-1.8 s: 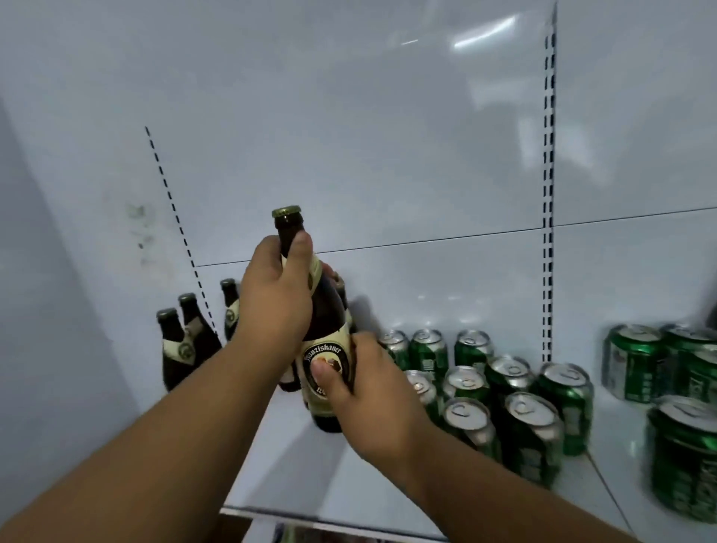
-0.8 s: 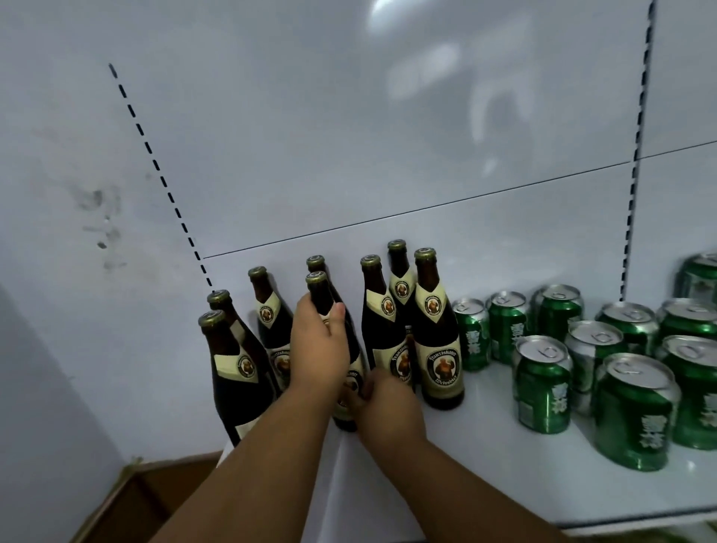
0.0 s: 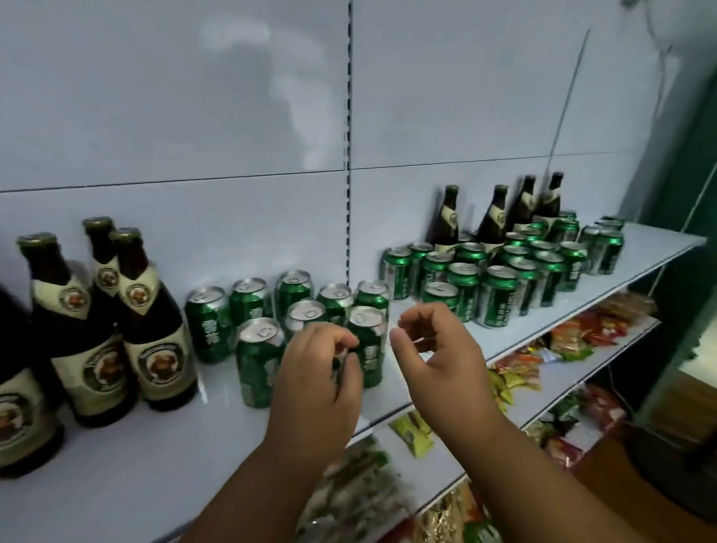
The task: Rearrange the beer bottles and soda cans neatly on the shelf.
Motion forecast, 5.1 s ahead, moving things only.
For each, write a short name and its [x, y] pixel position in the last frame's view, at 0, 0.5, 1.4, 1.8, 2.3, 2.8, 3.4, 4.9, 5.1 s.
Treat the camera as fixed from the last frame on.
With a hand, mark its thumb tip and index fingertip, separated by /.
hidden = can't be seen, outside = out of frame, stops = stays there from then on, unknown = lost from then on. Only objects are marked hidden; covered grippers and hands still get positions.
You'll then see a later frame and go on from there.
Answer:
brown Franziskaner beer bottle: [493, 224] [493, 224] [493, 224] [493, 225] [526, 170] [496, 192] [213, 334] outside outside
left hand: [351, 351]/[358, 346] [527, 336]/[532, 321] [537, 239]/[543, 230] [519, 228]/[516, 222] [551, 204]/[534, 181] [535, 232]/[524, 209] [309, 386]/[244, 369] [17, 481]/outside [26, 463]/outside
right hand: [392, 329]/[399, 327] [549, 320]/[555, 315] [561, 228]/[559, 224] [508, 215]/[513, 215] [570, 139]/[557, 147] [541, 133]/[533, 143] [217, 231]/[206, 246] outside outside

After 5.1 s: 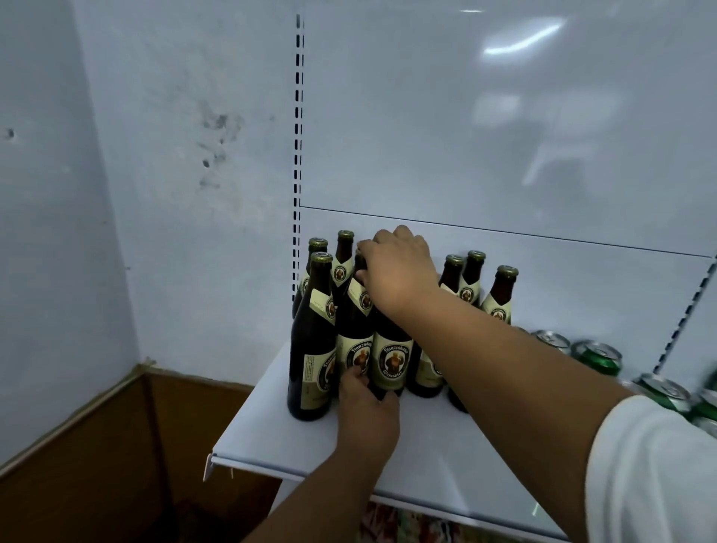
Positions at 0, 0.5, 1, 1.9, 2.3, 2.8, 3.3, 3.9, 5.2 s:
brown Franziskaner beer bottle: outside outside outside outside outside outside outside [483, 388] [407, 365]
left hand: [391, 392]/[362, 366] [423, 372]/[420, 349] outside outside outside outside outside [486, 433]/[437, 396] [607, 472]/[612, 441]
right hand: [360, 266]/[364, 250] [430, 281]/[431, 247] outside outside outside outside outside [470, 304]/[467, 266] [702, 459]/[716, 426]

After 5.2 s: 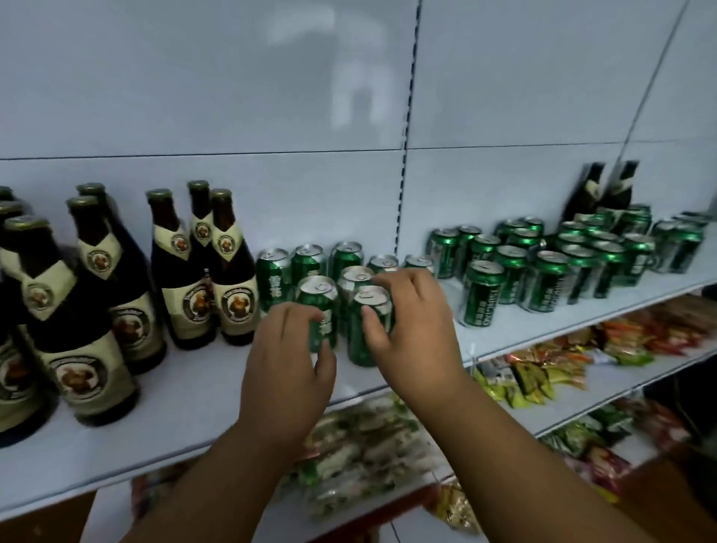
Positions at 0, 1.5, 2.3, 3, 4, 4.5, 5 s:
green Tsingtao can: hidden hidden [569, 234] [563, 238] [580, 202] [583, 201] [573, 226]
green Tsingtao can: hidden [593, 227] [564, 235] stops
left hand: [321, 345]/[318, 320] [580, 215]/[576, 206] [572, 237]/[553, 228] [559, 233]/[553, 228] [572, 214]/[563, 195] [577, 213]/[564, 193] [566, 233]/[553, 217]
right hand: [366, 307]/[374, 278] [608, 208]/[590, 207] [577, 216]/[561, 219] [582, 211]/[588, 225] [597, 190]/[593, 203] [584, 188]/[589, 184] [573, 218]/[569, 211]

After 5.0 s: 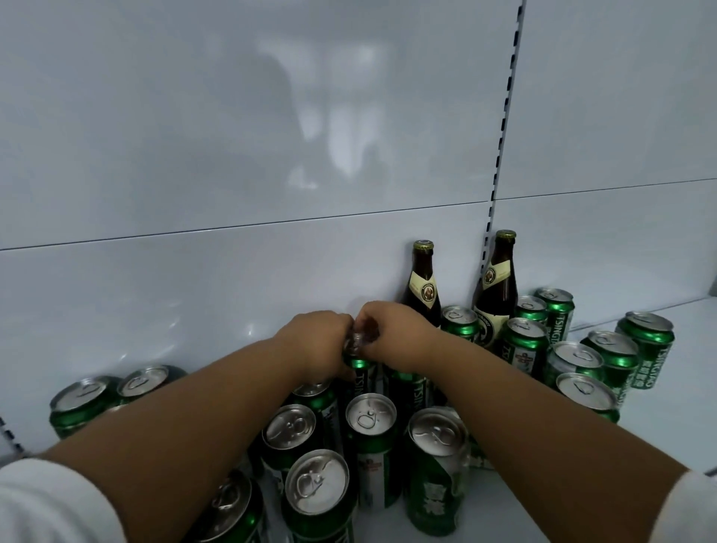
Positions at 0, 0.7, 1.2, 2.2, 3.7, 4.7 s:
green Tsingtao can: [361, 364] [396, 377] [430, 389] hidden hidden hidden
green and silver Snow beer can: [478, 453] [482, 439] [510, 385] [522, 353] hidden hidden
left hand: [356, 374]/[351, 335] [450, 366]/[461, 364] [504, 338]/[495, 346] [514, 348]/[493, 311] unknown
right hand: [359, 349]/[358, 334] [483, 464]/[447, 408] [489, 405]/[480, 343] [513, 316]/[519, 282] unknown

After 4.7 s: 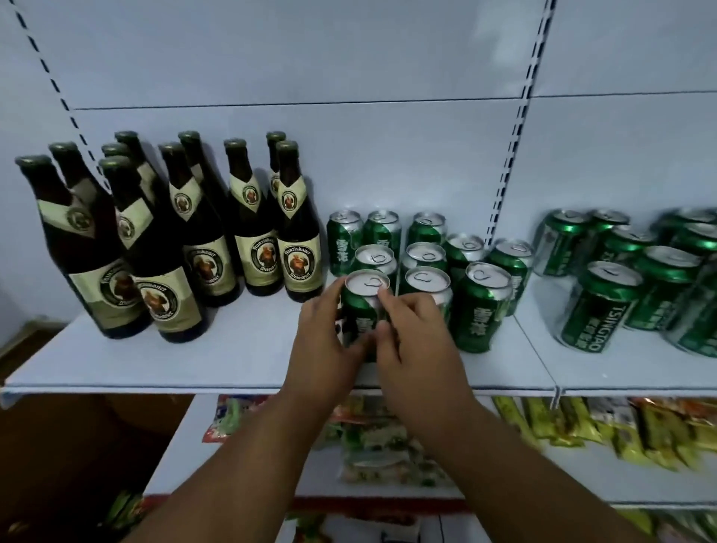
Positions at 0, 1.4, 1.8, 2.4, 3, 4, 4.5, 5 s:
left hand: [377, 326]/[354, 273] outside outside outside outside outside outside unknown
right hand: [380, 317]/[380, 277] outside outside outside outside outside outside outside

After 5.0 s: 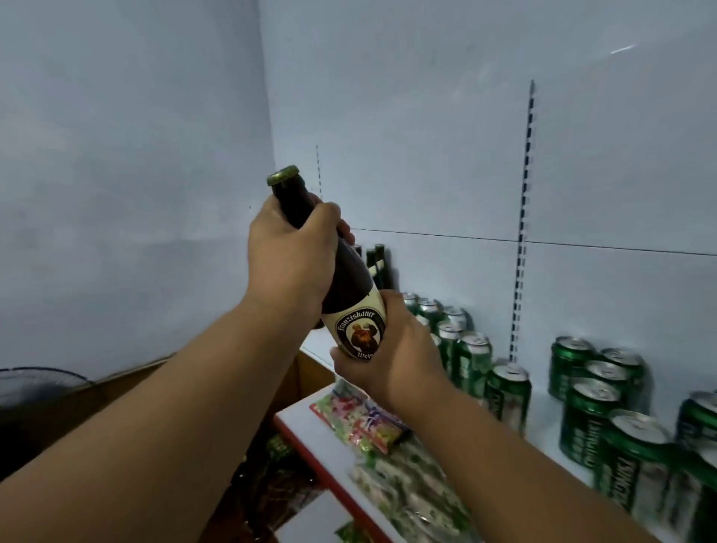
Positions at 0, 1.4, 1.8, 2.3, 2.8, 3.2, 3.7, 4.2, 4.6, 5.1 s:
brown Franziskaner beer bottle: [336, 274] [338, 295] stops
green and silver Snow beer can: outside outside outside outside outside outside outside outside [370, 442] [435, 377]
left hand: [332, 207]/[325, 201] [340, 266]/[340, 261] [317, 292]/[315, 287] [440, 396]/[447, 388] outside outside outside outside [385, 489]/[361, 418] [434, 400]/[418, 377]
right hand: [330, 352]/[364, 300] [314, 310]/[341, 302] [329, 287]/[341, 277] [452, 382]/[458, 373] outside outside outside outside [358, 401]/[369, 388] [411, 356]/[427, 339]

